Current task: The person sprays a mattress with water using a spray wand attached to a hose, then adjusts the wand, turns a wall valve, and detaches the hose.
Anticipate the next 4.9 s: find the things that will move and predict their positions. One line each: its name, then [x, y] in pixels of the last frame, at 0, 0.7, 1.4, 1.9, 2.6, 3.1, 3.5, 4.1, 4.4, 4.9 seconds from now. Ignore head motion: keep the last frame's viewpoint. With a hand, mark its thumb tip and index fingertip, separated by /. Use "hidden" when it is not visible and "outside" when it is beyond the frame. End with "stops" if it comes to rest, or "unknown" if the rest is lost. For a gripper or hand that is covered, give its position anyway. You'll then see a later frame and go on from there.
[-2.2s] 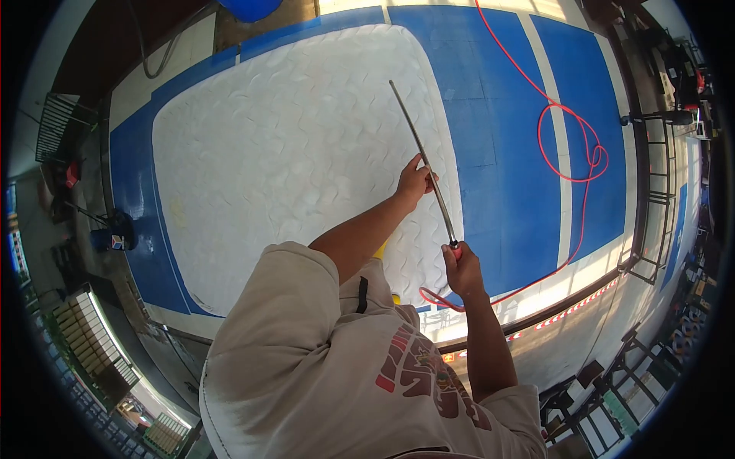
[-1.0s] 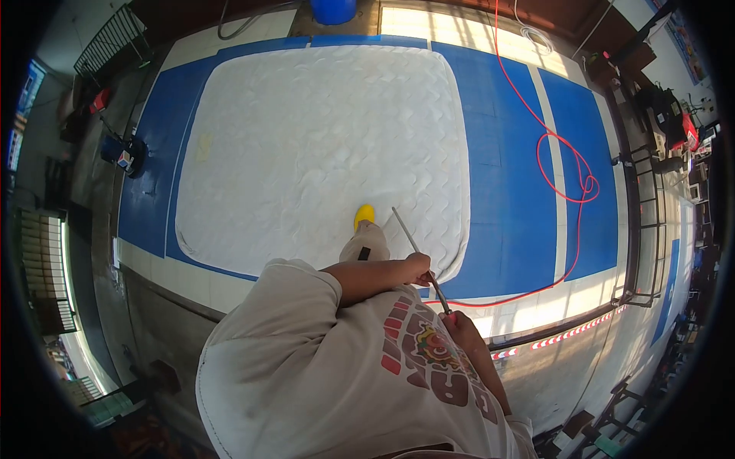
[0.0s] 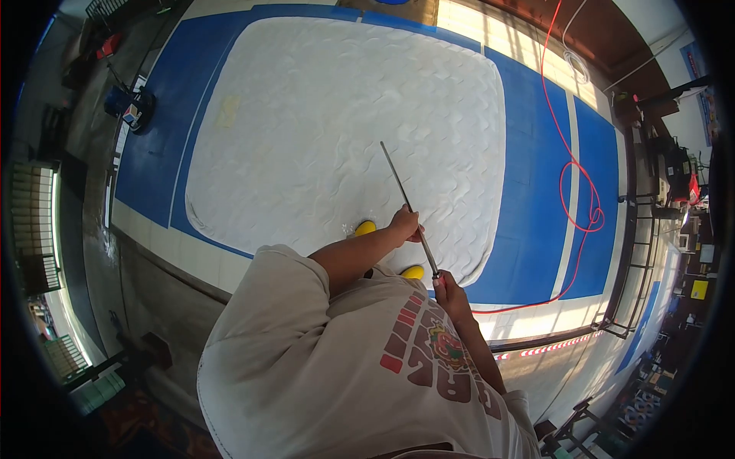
metal spray wand: [413, 216] [396, 180] [351, 285] [329, 331] [257, 314] [222, 267] [237, 285] [230, 297] [211, 278] [234, 295]
red hose: [587, 229] [568, 232] [555, 324] [537, 338] [402, 357] [340, 362] [370, 350] [373, 346] [348, 355] [355, 338]
left hand: [417, 214]/[416, 216] [404, 186]/[404, 188] [361, 287]/[361, 283] [340, 325]/[344, 333] [276, 314]/[281, 321] [238, 274]/[240, 271] [252, 284]/[256, 289] [246, 293]/[250, 300] [226, 274]/[229, 277] [249, 290]/[253, 295]
right hand: [438, 281]/[440, 277] [418, 259]/[419, 257] [365, 361]/[368, 358] [354, 385]/[359, 386] [271, 360]/[284, 366] [240, 330]/[252, 334] [246, 333]/[260, 340] [234, 335]/[250, 341] [219, 317]/[235, 323] [233, 335]/[247, 343]

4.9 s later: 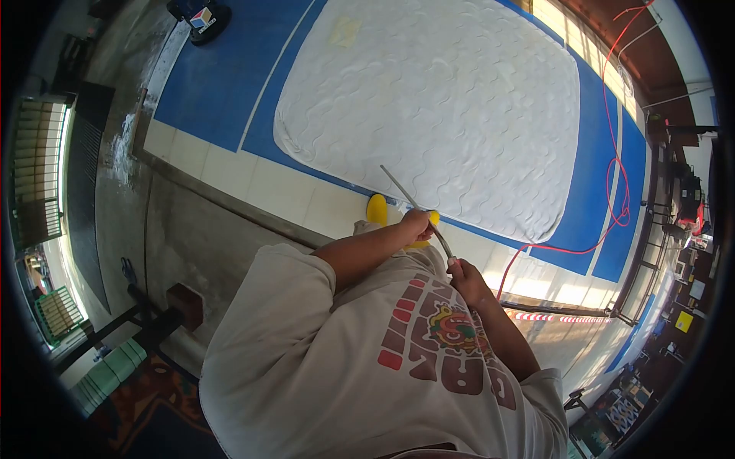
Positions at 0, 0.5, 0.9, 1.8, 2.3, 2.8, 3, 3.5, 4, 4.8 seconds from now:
metal spray wand: [424, 216] [418, 193] [423, 184] [434, 102] [451, 45] [467, 35] [464, 35] [437, 2] outside outside
red hose: [614, 219] [617, 219] [614, 217] [633, 174] [638, 119] [645, 110] [643, 96] [621, 48] [608, 21] [612, 16]
left hand: [429, 212]/[431, 219] [426, 194]/[426, 198] [431, 190]/[431, 193] [328, 174]/[329, 166] [383, 76]/[381, 77] [444, 53]/[442, 59] [453, 49]/[450, 58] [434, 16]/[437, 23] outside outside
right hand: [451, 260]/[451, 272] [442, 243]/[444, 251] [448, 241]/[449, 250] [451, 142]/[451, 156] [467, 80]/[466, 95] [481, 71]/[479, 89] [483, 65]/[480, 84] [455, 4]/[457, 23] outside outside

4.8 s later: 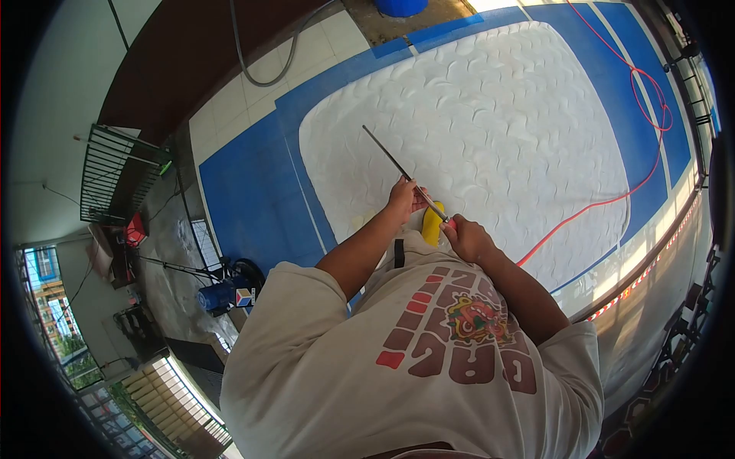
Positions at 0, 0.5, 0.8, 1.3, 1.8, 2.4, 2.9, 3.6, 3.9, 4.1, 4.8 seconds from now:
metal spray wand: [410, 179] [406, 174] [412, 174] [452, 171] [464, 200] [491, 236] [518, 255] [535, 286] [540, 268] [552, 242] [556, 187]
red hose: [661, 130] [660, 129] [660, 128] [660, 130] [662, 130] [677, 160] [692, 212] [663, 252] [674, 219] [681, 196] [682, 156]
left hand: [415, 181]/[416, 182] [411, 175]/[412, 176] [419, 176]/[421, 177] [460, 172]/[464, 179] [472, 202]/[479, 211] [494, 236]/[500, 245] [518, 258]/[514, 258] [528, 277]/[526, 286] [530, 263]/[528, 275] [542, 234]/[541, 244] [546, 188]/[549, 201]
right hand: [445, 226]/[457, 230] [442, 220]/[453, 223] [449, 223]/[461, 227] [486, 225]/[495, 234] [497, 248]/[504, 256] [518, 284]/[519, 291] [527, 325]/[522, 323] [542, 344]/[539, 339] [552, 320]/[548, 321] [571, 285]/[567, 289] [581, 227]/[578, 236]

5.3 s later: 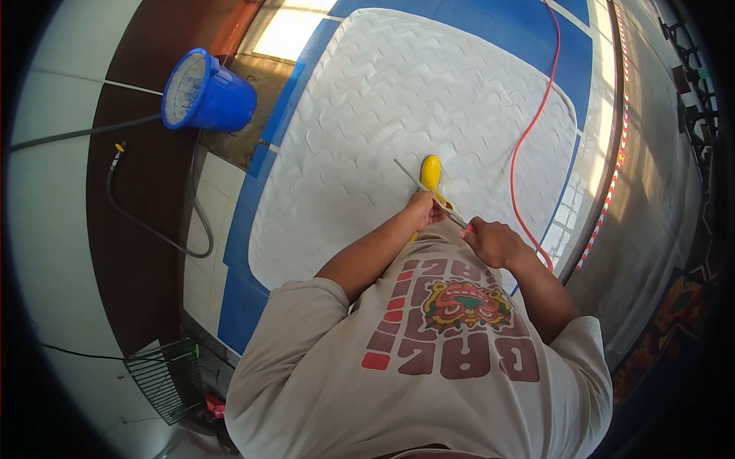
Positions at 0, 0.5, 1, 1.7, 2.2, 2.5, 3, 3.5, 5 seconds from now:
metal spray wand: [432, 196] [421, 142] [405, 140] [346, 122] [315, 124] [307, 121] [301, 104] [302, 125] [296, 124]
red hose: [557, 25] [557, 17] [552, 16] outside outside outside outside outside outside
left hand: [434, 190]/[443, 201] [418, 147]/[427, 155] [403, 148]/[410, 156] [354, 129]/[362, 137] [326, 127]/[334, 134] [317, 122]/[325, 128] [313, 108]/[320, 113] [316, 131]/[321, 134] [307, 127]/[315, 132]
right hand: [464, 234]/[479, 233] [466, 157]/[476, 166] [444, 154]/[456, 165] [365, 135]/[384, 148] [319, 130]/[340, 142] [310, 127]/[333, 139] [307, 117]/[329, 130] [310, 125]/[334, 140] [300, 125]/[322, 140]

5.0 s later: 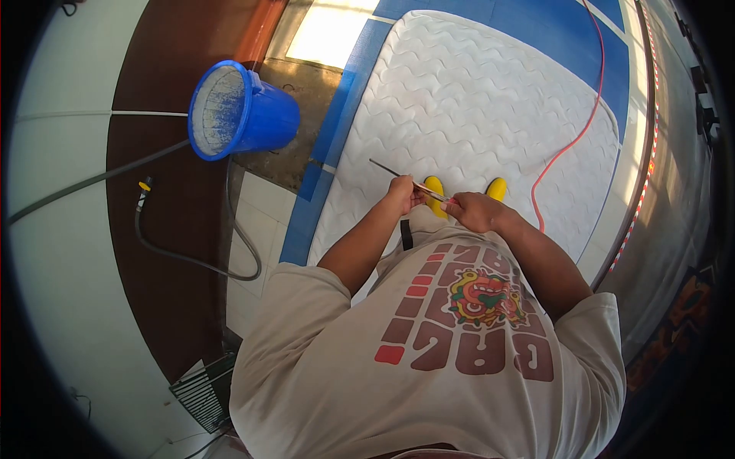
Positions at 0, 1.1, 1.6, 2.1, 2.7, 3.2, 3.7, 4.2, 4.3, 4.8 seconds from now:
metal spray wand: [411, 182] [405, 165] [405, 157] [405, 148] [414, 180] [417, 143] [448, 168] [464, 122] [477, 124] [501, 92]
red hose: [597, 25] [592, 21] [588, 17] [588, 18] outside outside outside outside outside outside
left hand: [409, 176]/[422, 183] [403, 159]/[413, 167] [406, 150]/[411, 158] [407, 141]/[412, 149] [417, 174]/[428, 181] [417, 137]/[425, 145] [448, 159]/[458, 170] [464, 121]/[473, 132] [477, 122]/[485, 134] [503, 100]/[505, 105]
right hand: [444, 204]/[459, 214] [437, 192]/[452, 197] [436, 186]/[451, 189] [436, 181]/[454, 183] [449, 198]/[466, 203] [451, 178]/[466, 183] [479, 196]/[494, 200] [508, 157]/[518, 164] [519, 148]/[528, 155] [540, 108]/[545, 117]

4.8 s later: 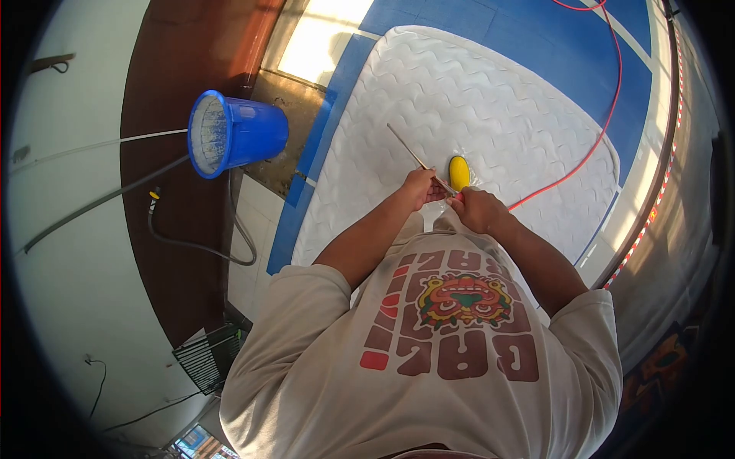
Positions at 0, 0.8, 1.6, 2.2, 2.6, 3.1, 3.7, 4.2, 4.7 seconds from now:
metal spray wand: [425, 168] [456, 140] [458, 119] [463, 89] [460, 68] [439, 211] [411, 304] [368, 310] [456, 353]
red hose: [604, 9] [614, 2] outside outside outside [574, 18] [522, 181] [500, 296] [558, 325]
left hand: [435, 169]/[437, 173] [406, 181]/[407, 171] [413, 183]/[409, 176] [391, 190]/[394, 179] [398, 189]/[398, 180] [434, 212]/[440, 212] [420, 291]/[426, 290] [376, 296]/[379, 293] [465, 339]/[470, 339]
right hand: [452, 200]/[466, 203] [493, 184]/[503, 187] [494, 157]/[505, 162] [501, 129]/[512, 136] [506, 114]/[519, 120] [498, 242]/[514, 237] [442, 354]/[454, 349] [412, 357]/[420, 348] [477, 395]/[485, 388]

